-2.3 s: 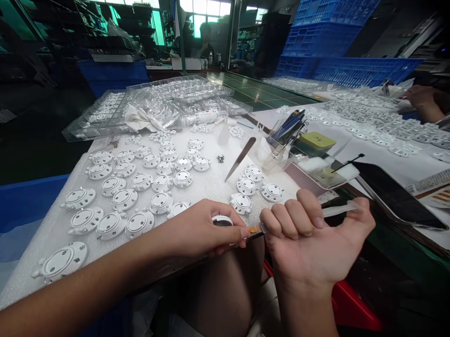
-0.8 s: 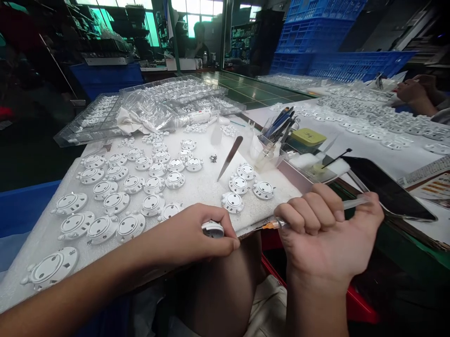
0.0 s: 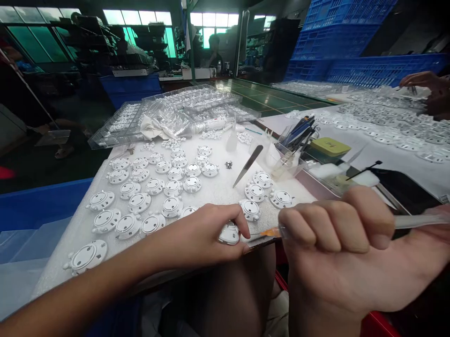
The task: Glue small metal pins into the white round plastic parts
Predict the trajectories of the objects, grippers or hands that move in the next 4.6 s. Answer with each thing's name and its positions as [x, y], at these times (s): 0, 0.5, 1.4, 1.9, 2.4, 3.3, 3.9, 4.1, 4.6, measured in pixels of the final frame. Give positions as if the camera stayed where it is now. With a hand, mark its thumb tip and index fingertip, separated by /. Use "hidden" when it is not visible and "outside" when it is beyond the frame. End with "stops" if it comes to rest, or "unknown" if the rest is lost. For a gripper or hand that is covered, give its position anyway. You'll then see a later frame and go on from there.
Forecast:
clear glue syringe with orange tip: [355, 226] [311, 225] [305, 226] [318, 232] [369, 238] [268, 229] stops
metal tweezers: [248, 165] [248, 165] [248, 165] [248, 165] [248, 165] [280, 164] [248, 178] stops
white round plastic part: [229, 233] [231, 236] [231, 237] [231, 238] [222, 209] [192, 177] stops
left hand: [246, 250]/[246, 242] [252, 253]/[248, 242] [254, 257]/[248, 244] [253, 259]/[247, 246] [248, 210]/[241, 208] [212, 173]/[208, 168] [212, 175]/[211, 175] [210, 174]/[208, 174] [210, 176]/[207, 174]
right hand: outside/[382, 239] [398, 201]/[332, 233] [373, 203]/[328, 236] [430, 212]/[336, 247] [447, 234]/[342, 241] [253, 169]/[249, 169] [240, 178]/[234, 173] stops

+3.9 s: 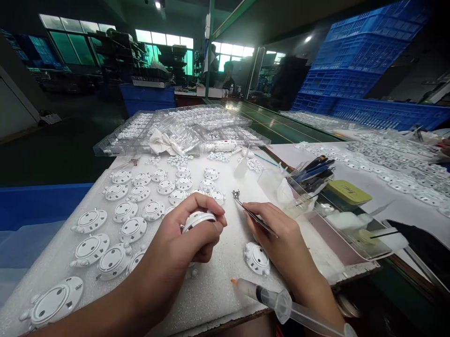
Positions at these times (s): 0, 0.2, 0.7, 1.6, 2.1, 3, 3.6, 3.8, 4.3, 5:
metal tweezers: [257, 219] [256, 219] [256, 217] [273, 227] [269, 229] [278, 240] [278, 244] [287, 231] [302, 231] [286, 252]
white round plastic part: [200, 223] [196, 220] [197, 219] [210, 224] [211, 227] [212, 226] [210, 224] [213, 226] [218, 231] [223, 245]
left hand: [222, 221]/[220, 219] [219, 218]/[217, 217] [219, 220]/[216, 216] [223, 237]/[224, 214] [221, 239]/[226, 217] [223, 236]/[225, 215] [224, 237]/[223, 213] [229, 239]/[227, 214] [234, 241]/[232, 217] [247, 253]/[241, 231]
right hand: [249, 217]/[242, 210] [247, 216]/[241, 208] [247, 216]/[241, 208] [261, 219]/[260, 229] [255, 221]/[253, 232] [259, 233]/[259, 233] [255, 237]/[257, 235] [271, 222]/[266, 216] [285, 222]/[267, 218] [264, 250]/[258, 243]

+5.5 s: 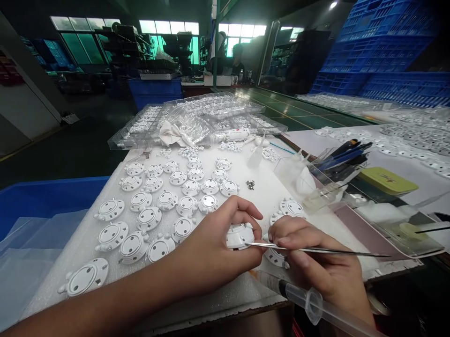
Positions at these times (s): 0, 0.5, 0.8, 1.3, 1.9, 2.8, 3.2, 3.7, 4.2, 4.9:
metal tweezers: [315, 249] [314, 248] [313, 248] [314, 246] [320, 236] [317, 239] [319, 240] [329, 235] [307, 215] [280, 206]
white round plastic part: [240, 237] [240, 238] [241, 239] [241, 239] [237, 232] [233, 228] [232, 225] [220, 206] [212, 200] [214, 202]
left hand: [263, 251]/[259, 222] [266, 251]/[261, 224] [269, 253]/[263, 226] [269, 252]/[263, 227] [261, 243]/[256, 213] [256, 237]/[249, 206] [255, 236]/[246, 206] [243, 203]/[234, 193] [235, 193]/[227, 186] [236, 196]/[229, 191]
right hand: [288, 248]/[279, 245] [288, 246]/[278, 244] [287, 245]/[278, 242] [289, 244]/[279, 240] [298, 229]/[292, 220] [285, 233]/[288, 231] [288, 234]/[293, 233] [306, 226]/[307, 221] [285, 209]/[283, 200] [268, 205]/[264, 199]

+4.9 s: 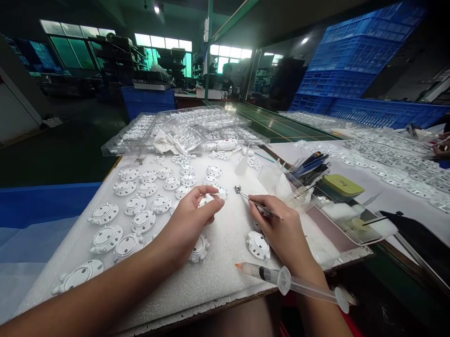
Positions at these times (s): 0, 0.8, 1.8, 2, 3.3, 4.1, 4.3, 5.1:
metal tweezers: [262, 206] [261, 207] [270, 217] [270, 217] [260, 220] [256, 223] [256, 226] [286, 220]
white round plastic part: [206, 202] [206, 202] [217, 214] stops
left hand: [224, 196]/[219, 193] [225, 197]/[219, 193] [233, 220]/[223, 207] [232, 219]/[222, 207] [235, 220]/[225, 206] [234, 218]/[223, 208] [235, 218]/[224, 207] [238, 220]/[224, 205]
right hand: [251, 205]/[248, 201] [252, 206]/[248, 203] [254, 215]/[252, 216] [254, 215]/[253, 217] [254, 216]/[233, 211] [249, 225]/[227, 212] [248, 227]/[227, 212] [277, 216]/[255, 202]

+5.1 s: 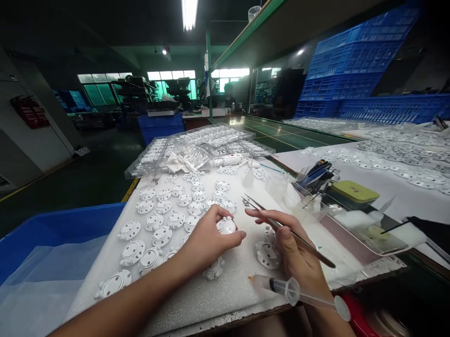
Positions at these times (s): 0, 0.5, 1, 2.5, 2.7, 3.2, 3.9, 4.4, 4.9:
clear glue syringe with orange tip: [295, 293] [295, 293] [295, 293] [295, 293] [285, 296] [335, 258] [298, 224] [283, 256] [324, 241]
metal tweezers: [287, 230] outside outside [374, 249] stops
white round plastic part: [226, 227] [239, 219] [261, 217] [258, 219] stops
white round plastic part: hidden hidden hidden [211, 222] [223, 238] [230, 240] [238, 242] stops
left hand: [245, 232]/[232, 219] [260, 231]/[251, 215] [264, 234]/[273, 219] [219, 234]/[215, 218] [224, 251]/[228, 227] [232, 254]/[232, 235] [250, 257]/[249, 241] [247, 253]/[246, 241] [249, 255]/[249, 239]
right hand: [279, 227]/[258, 214] [443, 267]/[393, 233] outside/[447, 262] [323, 324]/[325, 276] [265, 281]/[257, 261] [383, 277]/[332, 255] [339, 200]/[307, 232] [325, 233]/[295, 277] [366, 218]/[327, 258]

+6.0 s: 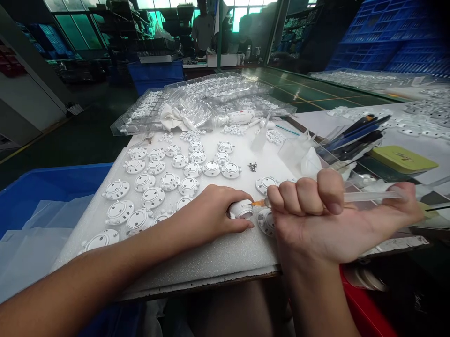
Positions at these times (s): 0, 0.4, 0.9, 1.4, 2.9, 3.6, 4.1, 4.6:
clear glue syringe with orange tip: [328, 199] [332, 202] [309, 278] [266, 247] [264, 266] stops
metal tweezers: [425, 226] [425, 226] [425, 226] [425, 226] hidden [282, 185] [278, 186] [277, 186]
right hand: outside/[336, 208] outside/[340, 213] [302, 259]/[296, 260] unknown

